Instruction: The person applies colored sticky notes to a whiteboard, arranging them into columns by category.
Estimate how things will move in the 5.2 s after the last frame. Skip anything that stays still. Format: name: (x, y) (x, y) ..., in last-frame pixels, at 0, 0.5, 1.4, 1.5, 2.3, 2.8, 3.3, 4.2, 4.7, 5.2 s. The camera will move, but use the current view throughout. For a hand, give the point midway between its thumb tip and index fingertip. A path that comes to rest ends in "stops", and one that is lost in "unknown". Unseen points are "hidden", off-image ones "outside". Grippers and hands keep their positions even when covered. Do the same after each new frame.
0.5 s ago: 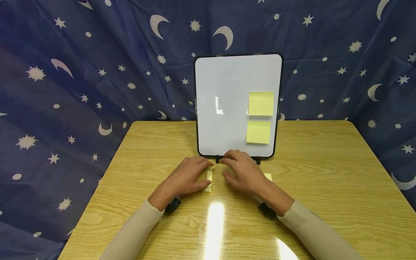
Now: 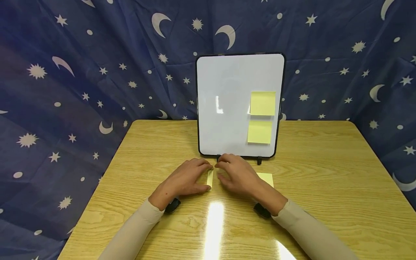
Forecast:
right hand: (216, 172) (213, 177) (210, 185) stops

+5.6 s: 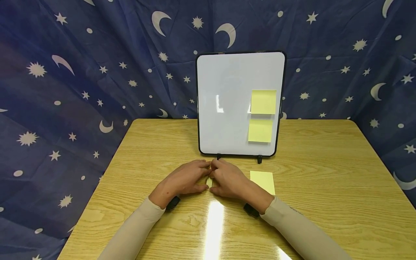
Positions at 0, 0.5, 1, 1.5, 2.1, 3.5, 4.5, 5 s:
right hand: (211, 185) (210, 182) (212, 182) (211, 181) (211, 182) (210, 182) (211, 178) (211, 176)

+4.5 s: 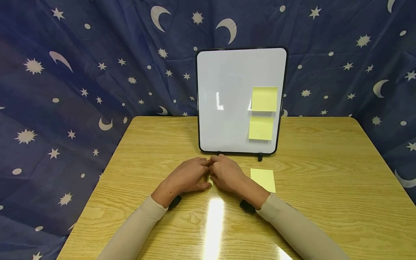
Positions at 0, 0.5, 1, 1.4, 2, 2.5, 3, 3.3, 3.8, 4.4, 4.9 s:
narrow yellow sticky note: (210, 178) (210, 178) (210, 178) (210, 177) (211, 176) (211, 176) (211, 174) (210, 171) (211, 167) (211, 164) (211, 162)
left hand: (211, 179) (210, 175) (210, 177) (207, 179) (206, 189) (205, 191) (205, 190) (203, 190) stops
right hand: (211, 176) (211, 174) (208, 174) (210, 173) (212, 172) (212, 172) (213, 172) (214, 170) (214, 166) (214, 162) (214, 159)

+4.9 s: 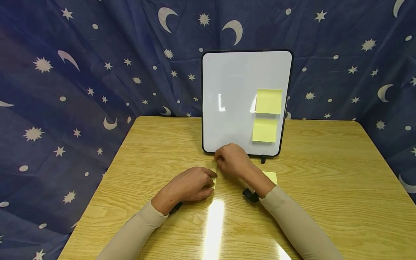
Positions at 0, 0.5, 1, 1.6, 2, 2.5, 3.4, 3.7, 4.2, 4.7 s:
narrow yellow sticky note: (214, 163) (219, 147) (222, 142) (225, 132) (226, 123) (226, 109) (228, 99) stops
right hand: (218, 160) (220, 149) (223, 144) (227, 133) (228, 122) (228, 108) (231, 97) (232, 97) stops

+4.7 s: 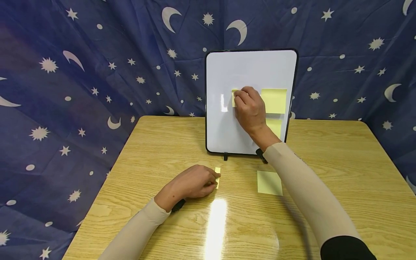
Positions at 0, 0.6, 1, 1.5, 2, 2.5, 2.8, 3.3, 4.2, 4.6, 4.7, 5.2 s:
left hand: (213, 188) (211, 188) (211, 188) (212, 188) (220, 179) (224, 142) (227, 127) (238, 114) (245, 105) stops
right hand: (238, 98) (234, 102) (233, 106) (236, 110) (237, 113) (236, 115) (235, 116) (233, 116) stops

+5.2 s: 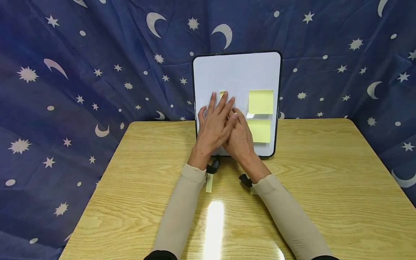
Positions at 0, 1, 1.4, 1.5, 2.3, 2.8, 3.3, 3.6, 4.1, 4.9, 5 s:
right hand: (220, 121) (222, 121) (222, 118) (222, 119) (223, 118) (223, 123) (222, 131) (221, 137) (220, 149) (217, 166) (216, 169)

